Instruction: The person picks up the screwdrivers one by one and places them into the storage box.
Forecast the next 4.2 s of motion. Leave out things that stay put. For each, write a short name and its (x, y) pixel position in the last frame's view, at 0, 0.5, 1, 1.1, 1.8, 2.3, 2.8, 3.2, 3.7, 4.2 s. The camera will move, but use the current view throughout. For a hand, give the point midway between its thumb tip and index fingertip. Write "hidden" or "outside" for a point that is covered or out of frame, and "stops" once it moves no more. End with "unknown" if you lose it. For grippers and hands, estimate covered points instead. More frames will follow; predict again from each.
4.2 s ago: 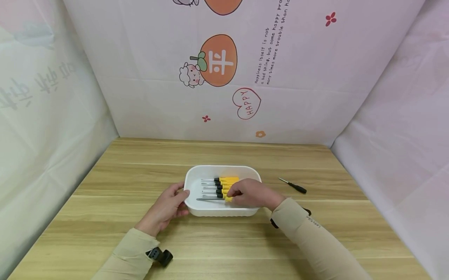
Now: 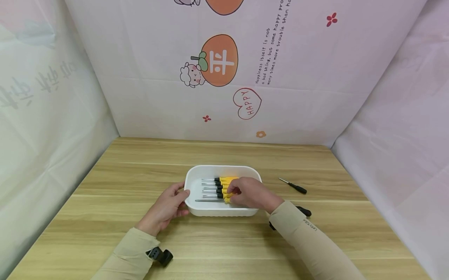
right hand: (234, 198) (234, 191) (234, 183) (234, 182) (237, 174) (245, 166) (260, 163) (269, 166) (278, 175) (282, 190)

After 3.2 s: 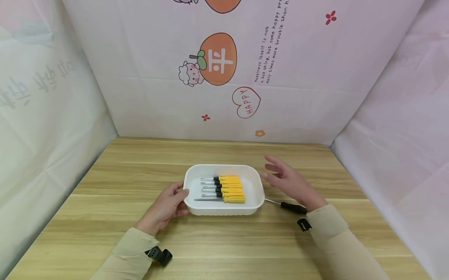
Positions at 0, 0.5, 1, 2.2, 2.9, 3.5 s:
large black screwdriver: (287, 206) (287, 206) (287, 206) (285, 205) (284, 201) (282, 192)
right hand: (268, 165) (278, 174) (281, 189) (290, 208) (289, 204) (286, 196)

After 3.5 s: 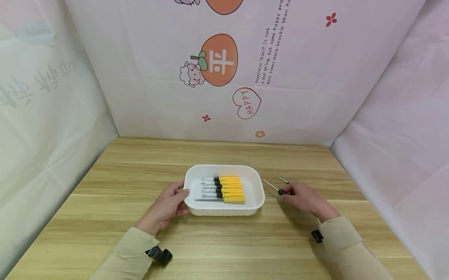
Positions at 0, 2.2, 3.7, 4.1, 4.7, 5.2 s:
large black screwdriver: (282, 192) (257, 171) (237, 180) (234, 184) (231, 189) (228, 194)
right hand: (285, 197) (260, 175) (241, 184) (239, 188) (236, 192) (234, 198)

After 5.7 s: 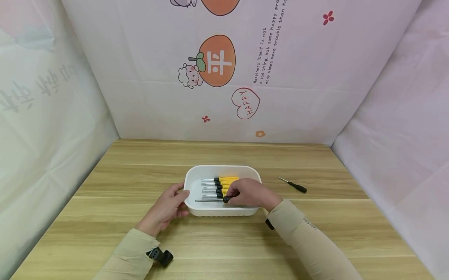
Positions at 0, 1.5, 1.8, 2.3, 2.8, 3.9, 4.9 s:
right hand: (233, 203) (232, 205) (232, 206) (232, 206) (232, 205) (232, 203) (233, 186)

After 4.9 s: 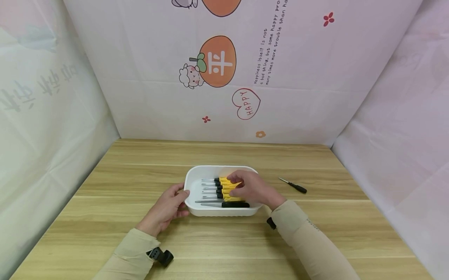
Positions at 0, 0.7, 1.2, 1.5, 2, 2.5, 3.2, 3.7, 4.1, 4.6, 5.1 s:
right hand: (233, 186) (244, 175) (255, 170) (264, 167) (276, 166) (284, 169) (292, 178) (295, 183) (297, 185) stops

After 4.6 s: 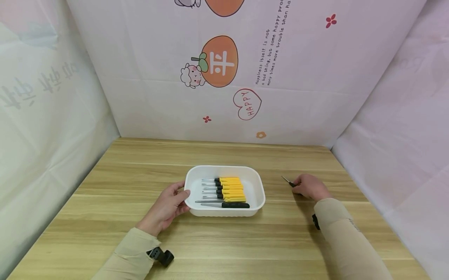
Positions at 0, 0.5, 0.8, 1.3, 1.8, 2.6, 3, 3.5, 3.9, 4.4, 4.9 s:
small black screwdriver: (293, 184) (292, 185) (289, 180) (283, 173) (277, 169) (262, 167) (256, 168) (250, 170) (245, 172) (239, 178) (233, 188)
right hand: (299, 188) (298, 188) (294, 185) (289, 176) (281, 172) (268, 170) (262, 171) (255, 173) (250, 175) (245, 182) (240, 191)

